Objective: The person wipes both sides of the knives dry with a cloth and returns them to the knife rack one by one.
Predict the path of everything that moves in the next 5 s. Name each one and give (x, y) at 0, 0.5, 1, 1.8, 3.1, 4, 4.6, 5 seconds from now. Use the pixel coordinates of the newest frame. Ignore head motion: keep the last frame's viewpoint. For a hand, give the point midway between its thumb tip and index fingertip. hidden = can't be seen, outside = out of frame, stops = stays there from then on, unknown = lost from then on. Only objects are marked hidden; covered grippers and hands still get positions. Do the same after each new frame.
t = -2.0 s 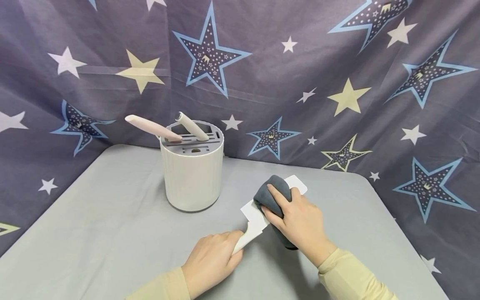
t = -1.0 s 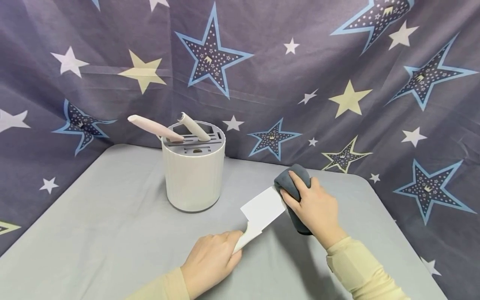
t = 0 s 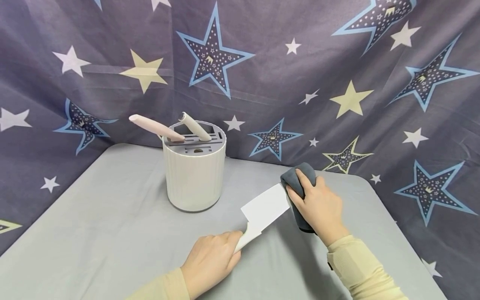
dark gray cloth: (301, 192) (285, 199) (274, 205) (260, 212) (283, 202) (288, 199) (287, 189) (289, 188)
right hand: (286, 178) (271, 188) (259, 196) (244, 205) (267, 192) (275, 190) (275, 193) (277, 188)

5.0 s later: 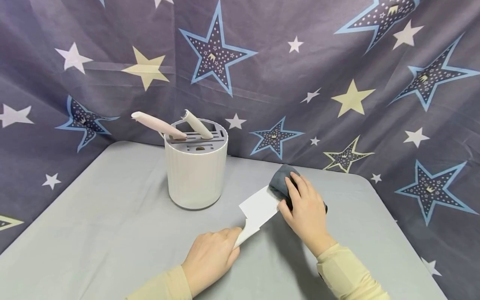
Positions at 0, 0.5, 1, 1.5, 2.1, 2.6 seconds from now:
dark gray cloth: (291, 187) (297, 188) (303, 193) (299, 195) (296, 200) (295, 201)
right hand: (279, 187) (291, 180) (305, 184) (305, 184) (297, 182) (297, 180)

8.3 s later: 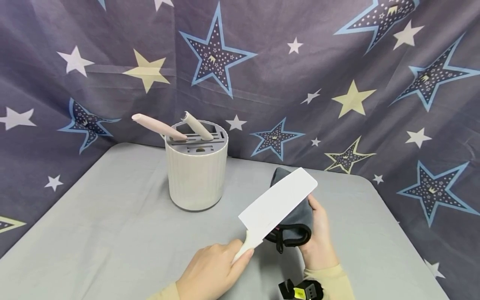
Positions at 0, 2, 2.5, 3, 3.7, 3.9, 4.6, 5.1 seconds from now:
white cleaver knife: (263, 218) (263, 213) (266, 208) (260, 200) (251, 201) (250, 200) (246, 200) (247, 197)
dark gray cloth: (293, 213) hidden hidden (275, 233) (274, 225) (270, 223) (260, 228) (259, 230)
left hand: (237, 255) (244, 246) (252, 238) (244, 232) (242, 229) (242, 228) stops

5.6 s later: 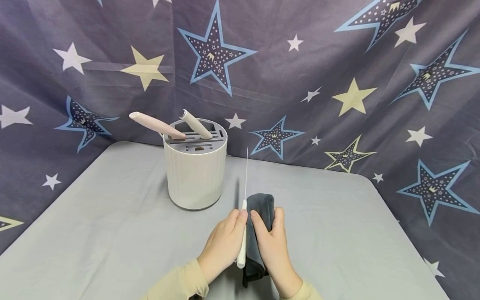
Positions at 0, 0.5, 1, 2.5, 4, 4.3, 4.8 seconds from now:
dark gray cloth: (258, 232) (254, 237) (253, 233) (257, 224) (269, 219) (274, 217) (276, 217)
left hand: (239, 217) (237, 208) (236, 208) (241, 216) (244, 217) (246, 216) (237, 207)
right hand: (251, 211) (247, 216) (246, 209) (249, 205) (270, 199) (277, 197) (281, 198)

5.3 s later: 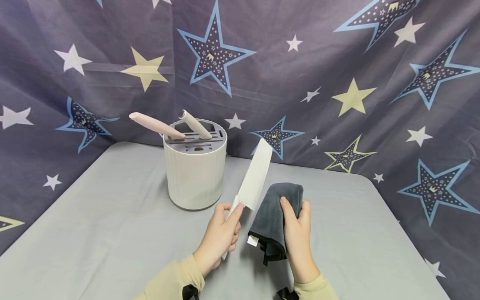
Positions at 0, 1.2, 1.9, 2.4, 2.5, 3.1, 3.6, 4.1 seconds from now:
dark gray cloth: (275, 217) (277, 218) (276, 218) (273, 218) (271, 218) (262, 222) (257, 224) (255, 225)
right hand: (281, 199) (282, 198) (281, 199) (278, 198) (276, 198) (261, 200) (250, 202) (249, 203)

